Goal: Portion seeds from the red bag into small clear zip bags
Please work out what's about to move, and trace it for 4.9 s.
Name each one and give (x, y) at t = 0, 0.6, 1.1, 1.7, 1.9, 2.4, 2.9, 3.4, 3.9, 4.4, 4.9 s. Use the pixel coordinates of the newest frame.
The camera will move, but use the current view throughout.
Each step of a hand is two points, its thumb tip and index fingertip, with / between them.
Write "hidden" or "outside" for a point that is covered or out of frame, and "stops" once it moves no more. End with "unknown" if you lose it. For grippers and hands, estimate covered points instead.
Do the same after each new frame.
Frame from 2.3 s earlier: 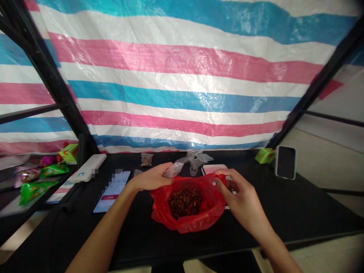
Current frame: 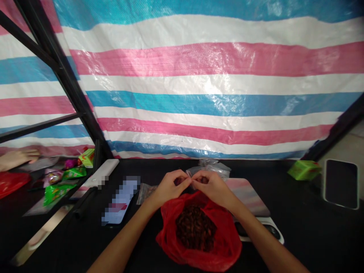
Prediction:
small clear zip bag for seeds: (189, 179) (190, 183) (187, 184) (173, 170) (176, 172) (183, 177) (190, 175) (196, 205) (195, 204) (196, 197) (185, 169)
crumpled empty clear zip bag: hidden hidden (194, 170) (193, 160) (183, 165) (178, 163) stops
left hand: (191, 179)/(190, 185) (190, 180)/(189, 186) (183, 181)/(179, 185) (172, 167)/(169, 174) (174, 167)/(172, 175) (182, 172)/(177, 180) (181, 182)/(184, 183) (190, 233)/(203, 208) (194, 228)/(202, 208) (200, 219)/(198, 213) (176, 167)/(174, 158)
right hand: (192, 181)/(191, 183) (191, 182)/(190, 187) (203, 171)/(202, 175) (198, 161)/(195, 159) (186, 166)/(181, 162) (189, 173)/(190, 178) (199, 169)/(194, 171) (199, 203)/(192, 194) (201, 195)/(197, 193) (200, 187)/(197, 185) (212, 157)/(210, 152)

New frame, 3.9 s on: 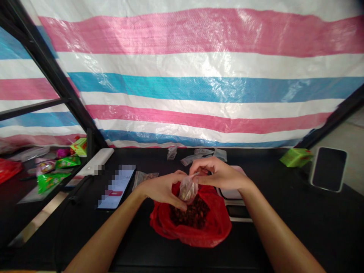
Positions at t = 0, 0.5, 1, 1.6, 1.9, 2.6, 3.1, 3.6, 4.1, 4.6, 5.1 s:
small clear zip bag for seeds: (143, 179) (143, 179) (143, 179) (148, 186) (147, 186) (171, 169) (181, 181) (183, 171) (187, 168) (184, 175) (184, 171)
small clear zip bag for seeds: (188, 190) (189, 183) (178, 158) stops
left hand: (186, 211)/(195, 193) (193, 203)/(191, 197) (171, 155)/(169, 146) (165, 172)/(168, 172) (165, 182)/(168, 177) (163, 162)/(163, 161) (176, 167)/(180, 168) (183, 167)/(185, 170) (184, 164)/(181, 170) (187, 168)/(183, 176) (183, 171)/(178, 176)
right hand: (194, 181)/(190, 180) (193, 174)/(190, 172) (207, 145)/(206, 140) (204, 148)/(198, 148) (201, 151)/(196, 153) (178, 174)/(178, 179) (187, 168)/(185, 171) (188, 162)/(189, 167) (186, 166)/(188, 172) (183, 172)/(185, 177) (188, 169)/(190, 173)

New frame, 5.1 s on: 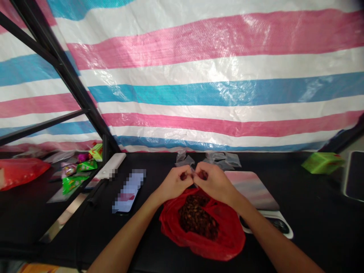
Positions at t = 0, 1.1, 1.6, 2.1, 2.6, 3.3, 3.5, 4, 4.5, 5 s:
red plastic bag of seeds: (201, 224) (201, 224) (201, 224) (201, 224) (201, 224) (201, 224) (201, 224) (201, 218) (202, 230) (194, 226)
small clear zip bag for seeds: (193, 177) (196, 193) (198, 200) (197, 195) (196, 190) (220, 165) stops
left hand: (192, 177)/(187, 182) (192, 217)/(203, 179) (200, 222)/(202, 209) (201, 215)/(201, 206) (200, 202)/(202, 198) (178, 163)/(177, 170) (169, 177)/(167, 184) (169, 195)/(175, 184) (181, 229)/(195, 229) (169, 243)/(188, 201)
right hand: (197, 175)/(200, 179) (200, 191)/(194, 185) (198, 189)/(198, 191) (198, 183)/(198, 185) (198, 175)/(198, 177) (230, 150)/(228, 145) (224, 180)/(218, 173) (241, 208)/(219, 205) (219, 228)/(197, 224) (216, 249)/(199, 200)

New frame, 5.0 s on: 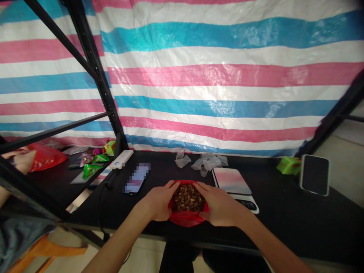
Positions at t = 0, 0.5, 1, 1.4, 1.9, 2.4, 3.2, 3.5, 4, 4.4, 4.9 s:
red plastic bag of seeds: (188, 202) (187, 199) (186, 199) (186, 199) (186, 199) (183, 199) (185, 199) (185, 197) stops
small clear zip bag for seeds: (209, 162) (209, 162) (207, 161) (189, 158) (177, 162) (179, 172) (180, 166) (179, 165) (179, 164) (179, 162) (184, 169)
small clear plastic cup: (204, 171) (204, 171) (204, 171) (203, 170) (202, 169) (196, 185) (187, 180) (187, 182) (187, 185) (187, 176) (190, 166)
left hand: (169, 209)/(184, 183) (169, 193)/(177, 181) (183, 160)/(186, 160) (192, 166)/(193, 152) (184, 156)/(183, 163) (181, 184)/(186, 171) (182, 173)/(186, 169) unknown
right hand: (203, 216)/(193, 184) (206, 187)/(199, 171) (211, 163)/(203, 157) (190, 160)/(187, 153) (205, 173)/(202, 166) (199, 193)/(185, 179) (193, 184)/(181, 176) (195, 188)/(178, 181) (196, 191)/(181, 187) (192, 179)/(186, 173) (191, 170)/(190, 164)

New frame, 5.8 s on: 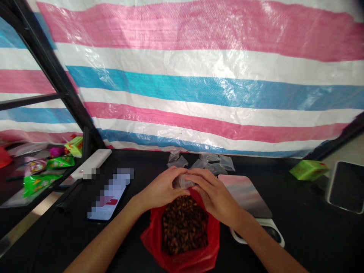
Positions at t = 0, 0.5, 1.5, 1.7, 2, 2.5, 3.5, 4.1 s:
small clear zip bag for seeds: (180, 182) (175, 179) (172, 183) (172, 183) (173, 181) (171, 171) (181, 182) (182, 185)
small clear plastic cup: (188, 180) (192, 179) (190, 197) (188, 202) (186, 200) (182, 198) (188, 184) hidden
left hand: (191, 193)/(192, 174) (187, 188)/(190, 179) (179, 197)/(186, 189) (179, 194)/(183, 188) (179, 192)/(184, 187) (181, 177)/(181, 168) (192, 191)/(193, 174) (191, 189)/(193, 180)
right hand: (196, 188)/(184, 178) (200, 184)/(191, 174) (199, 201)/(184, 195) (195, 204)/(183, 201) (190, 206)/(178, 203) (191, 203)/(180, 194) (195, 192)/(184, 181) (188, 197)/(184, 180)

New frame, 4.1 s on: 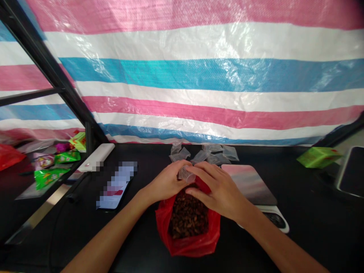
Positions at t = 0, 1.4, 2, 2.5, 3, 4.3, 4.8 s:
red plastic bag of seeds: (188, 220) (186, 212) (186, 212) (183, 207) (194, 209) (196, 220) (195, 217)
small clear zip bag for seeds: (184, 175) (175, 170) (155, 174) (175, 264) (188, 264) (166, 248) (156, 190)
small clear plastic cup: hidden (201, 179) (197, 192) (191, 200) (190, 199) hidden (192, 175)
left hand: (194, 179)/(195, 170) (184, 179)/(182, 176) (171, 177)/(168, 177) (177, 240)/(185, 231) (190, 239)/(197, 235) (175, 215)/(167, 201) (170, 183)/(154, 156)
right hand: (191, 186)/(186, 170) (212, 184)/(197, 182) (211, 195)/(196, 191) (200, 205)/(188, 199) (196, 205)/(187, 198) (190, 203)/(181, 193) (198, 183)/(192, 170)

